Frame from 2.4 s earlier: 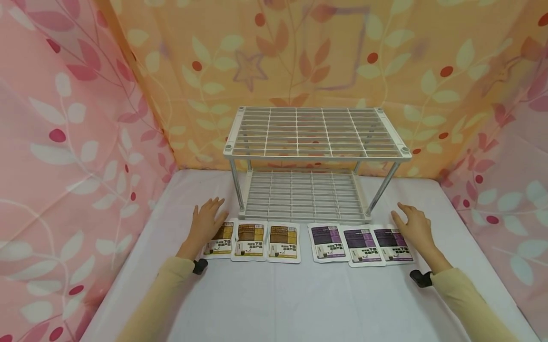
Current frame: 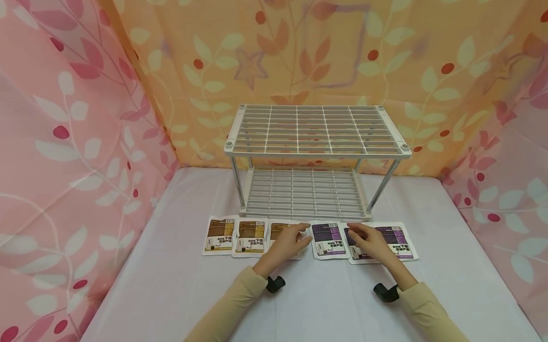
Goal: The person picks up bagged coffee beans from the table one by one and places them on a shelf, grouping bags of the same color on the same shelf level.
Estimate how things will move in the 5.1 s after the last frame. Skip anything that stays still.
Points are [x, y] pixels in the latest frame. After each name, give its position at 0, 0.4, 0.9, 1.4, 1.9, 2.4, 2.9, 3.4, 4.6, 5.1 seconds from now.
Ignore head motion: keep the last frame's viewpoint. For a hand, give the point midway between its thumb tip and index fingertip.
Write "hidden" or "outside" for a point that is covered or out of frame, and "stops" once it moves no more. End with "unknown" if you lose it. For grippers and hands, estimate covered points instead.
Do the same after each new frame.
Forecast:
purple and white coffee bag: [329, 240] [329, 240] [328, 240] [327, 240] [326, 238] [326, 236] [324, 232] [321, 226] [310, 211] [307, 202]
left hand: [311, 233] [315, 237] [319, 240] [321, 241] [317, 245] [313, 243] [309, 238] [306, 232] [295, 219] [291, 213]
right hand: [348, 230] [345, 232] [343, 234] [341, 239] [339, 240] [338, 241] [337, 236] [334, 230] [324, 216] [322, 208]

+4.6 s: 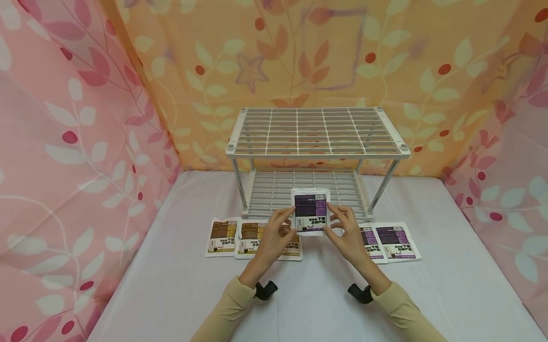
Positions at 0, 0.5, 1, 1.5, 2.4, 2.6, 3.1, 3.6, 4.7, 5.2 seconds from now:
purple and white coffee bag: [311, 212] [308, 203] [302, 194] [294, 187] [278, 172] [274, 170] [268, 162] [261, 156] [257, 144] [258, 141]
left hand: [296, 220] [291, 213] [285, 205] [280, 199] [265, 189] [262, 187] [253, 181] [248, 179] [241, 162] [244, 157]
right hand: [325, 216] [322, 208] [316, 201] [310, 199] [295, 190] [292, 187] [286, 182] [278, 177] [270, 162] [270, 155]

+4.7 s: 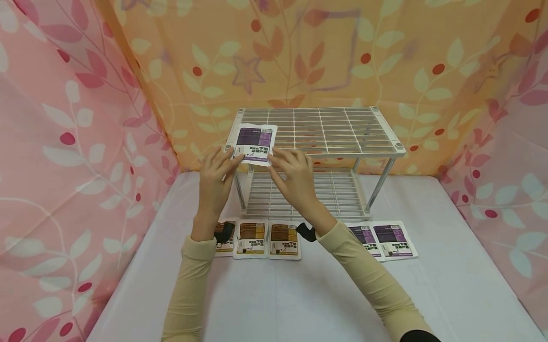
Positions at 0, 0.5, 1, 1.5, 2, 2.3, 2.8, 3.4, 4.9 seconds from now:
left hand: [239, 161] [241, 157] [243, 156] [243, 156] [245, 161] [250, 167] [259, 176] [277, 188] [314, 215]
right hand: [267, 161] [267, 155] [268, 154] [268, 155] [274, 159] [279, 167] [292, 174] [307, 182] [331, 205]

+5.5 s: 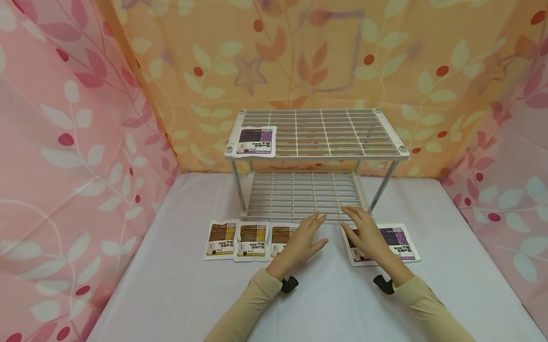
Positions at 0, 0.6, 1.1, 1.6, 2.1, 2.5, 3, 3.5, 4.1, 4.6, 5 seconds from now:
purple and white coffee bag: [364, 245] [364, 245] [364, 245] [364, 245] [364, 246] [363, 245] [360, 244] [356, 240] [348, 229] [338, 223] [331, 220]
left hand: [327, 228] [337, 238] [344, 242] [349, 246] [353, 247] [354, 248] [354, 250] [348, 247] [336, 238] [324, 234] [318, 231]
right hand: [342, 217] [354, 223] [367, 228] [373, 234] [373, 237] [370, 238] [368, 242] [364, 238] [355, 233] [347, 229] [341, 227]

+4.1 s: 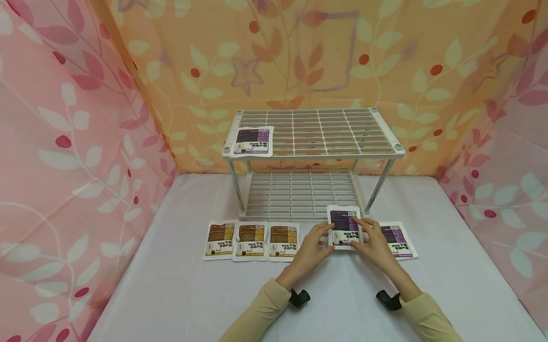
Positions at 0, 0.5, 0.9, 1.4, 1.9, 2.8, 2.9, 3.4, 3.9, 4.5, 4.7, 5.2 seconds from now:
purple and white coffee bag: [345, 227] [335, 221] [329, 219] [324, 215] [318, 211] [316, 196] [315, 194] [316, 186] [316, 175] [315, 165] [315, 162] [314, 154]
left hand: [334, 236] [322, 233] [316, 230] [309, 227] [304, 222] [302, 211] [302, 209] [302, 205] [303, 197] [300, 188] [301, 185] [299, 175]
right hand: [353, 231] [344, 228] [339, 225] [334, 223] [329, 220] [326, 210] [326, 209] [328, 204] [328, 196] [325, 188] [325, 185] [324, 173]

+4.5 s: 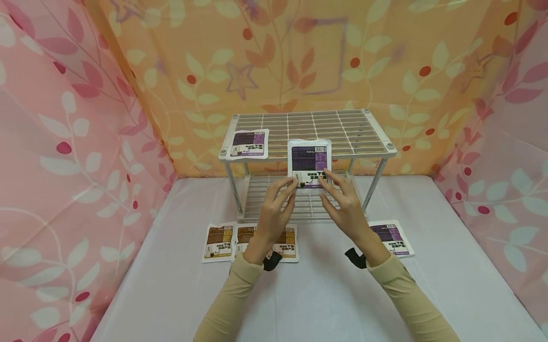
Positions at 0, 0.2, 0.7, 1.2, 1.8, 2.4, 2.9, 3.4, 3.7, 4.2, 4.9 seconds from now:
purple and white coffee bag: [309, 165] [309, 162] [307, 154] [307, 148] [306, 144] stops
left hand: [295, 188] [295, 185] [294, 175] [295, 164] [297, 156] [299, 153] [298, 152] [298, 153] [302, 157] [312, 167] [324, 184]
right hand: [320, 188] [320, 184] [318, 173] [318, 163] [316, 155] [314, 151] [313, 150] [315, 151] [319, 155] [327, 163] [344, 174]

